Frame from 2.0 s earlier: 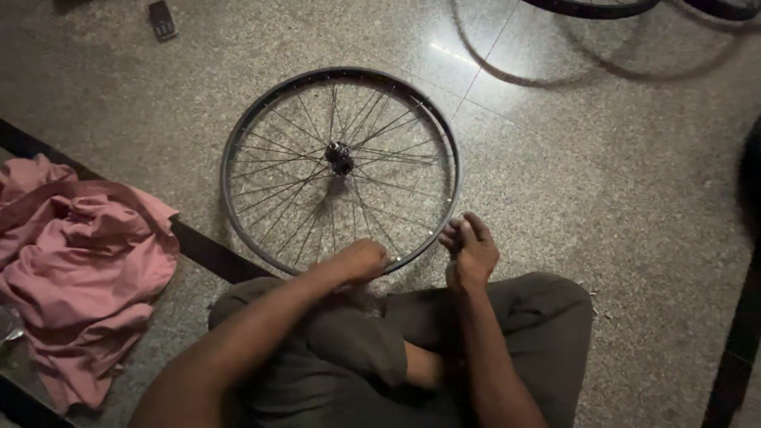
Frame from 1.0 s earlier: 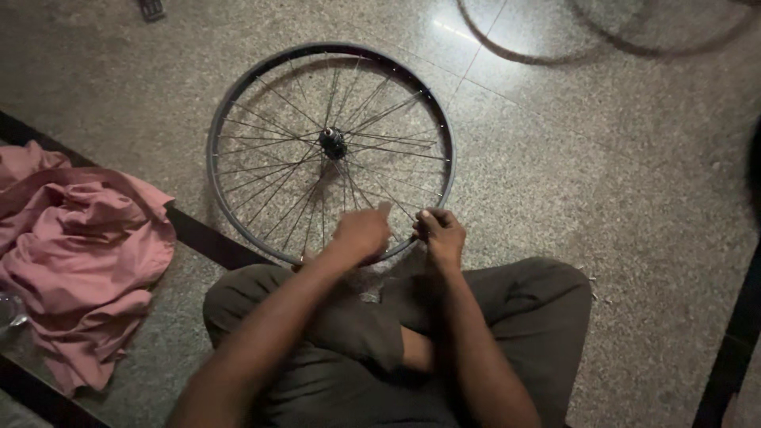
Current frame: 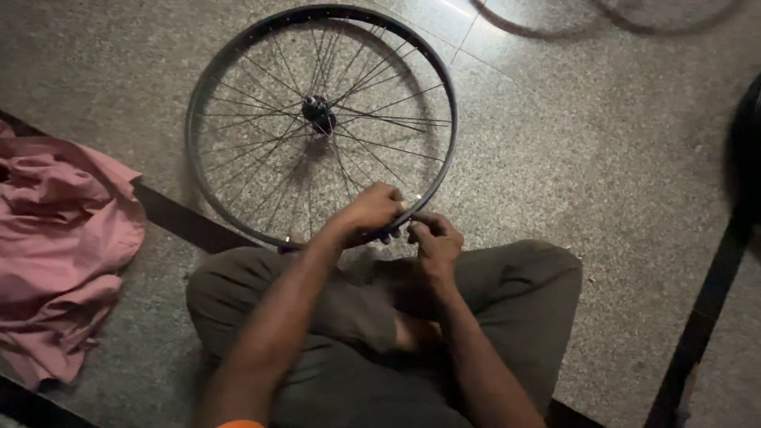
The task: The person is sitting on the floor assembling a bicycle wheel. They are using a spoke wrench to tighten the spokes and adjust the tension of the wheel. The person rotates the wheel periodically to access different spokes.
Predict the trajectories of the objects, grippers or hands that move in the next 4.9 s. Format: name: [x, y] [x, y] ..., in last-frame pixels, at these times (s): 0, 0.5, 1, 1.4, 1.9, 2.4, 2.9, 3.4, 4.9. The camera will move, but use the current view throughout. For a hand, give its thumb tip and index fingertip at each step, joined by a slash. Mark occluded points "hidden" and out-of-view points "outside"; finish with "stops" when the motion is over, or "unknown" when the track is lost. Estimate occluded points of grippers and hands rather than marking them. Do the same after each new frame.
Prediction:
black spoked bicycle wheel: [321, 127] [323, 125] [324, 127] [323, 127] [321, 132] [323, 134] [325, 137] [326, 133] [334, 139]
left hand: [406, 206]/[401, 216] [410, 203]/[408, 212] [409, 202]/[407, 211] [409, 199]/[407, 209] [407, 207]/[406, 216] [409, 203]/[394, 211] [405, 205]/[396, 209] [406, 205]/[401, 207] [355, 147]/[355, 158]
right hand: [418, 222]/[417, 215] [413, 221]/[416, 216] [413, 216]/[419, 210] [413, 217]/[415, 212] [410, 219]/[413, 214] [408, 220]/[409, 216] [408, 220]/[409, 215] [410, 220]/[409, 215] [391, 129]/[394, 126]

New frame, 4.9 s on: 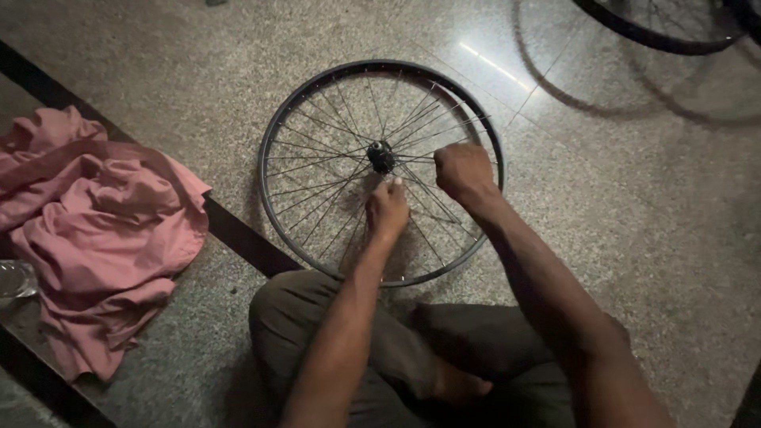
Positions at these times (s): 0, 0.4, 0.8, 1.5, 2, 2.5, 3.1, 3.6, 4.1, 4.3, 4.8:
left hand: [400, 180]/[398, 190] [387, 175]/[396, 188] [391, 183]/[394, 179] [396, 181]/[395, 184] [395, 202]/[390, 202] [409, 255]/[407, 257] [451, 237]/[445, 229] [446, 239]/[441, 231] [447, 241]/[440, 238] [445, 241]/[439, 238] [449, 250]/[443, 250]
right hand: [440, 168]/[442, 165] [443, 193]/[444, 193] [426, 190]/[433, 188] [414, 236]/[426, 245] [494, 258]/[494, 250] [473, 252]/[472, 244] [471, 263]/[470, 258] [453, 266]/[455, 262] [450, 263]/[459, 259] [449, 262]/[454, 258] [451, 262]/[460, 260]

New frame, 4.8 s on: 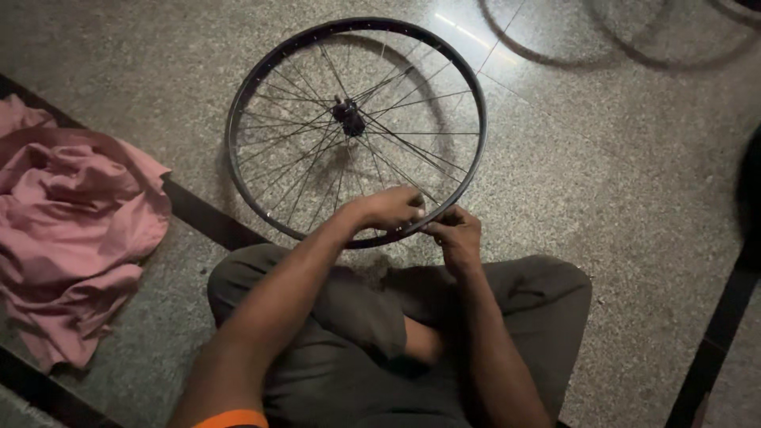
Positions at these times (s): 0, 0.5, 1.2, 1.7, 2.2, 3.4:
black spoked bicycle wheel: [356, 132] [359, 129] [358, 134] [359, 135] [350, 134] [370, 153]
left hand: [423, 213]/[418, 214] [435, 210]/[423, 214] [433, 207]/[425, 210] [432, 210]/[422, 217] [422, 214]/[414, 222] [408, 236]/[405, 234]
right hand: [426, 224]/[434, 222] [430, 224]/[438, 220] [432, 221]/[437, 214] [432, 229]/[436, 216] [427, 230]/[428, 222] [401, 186]/[408, 184]

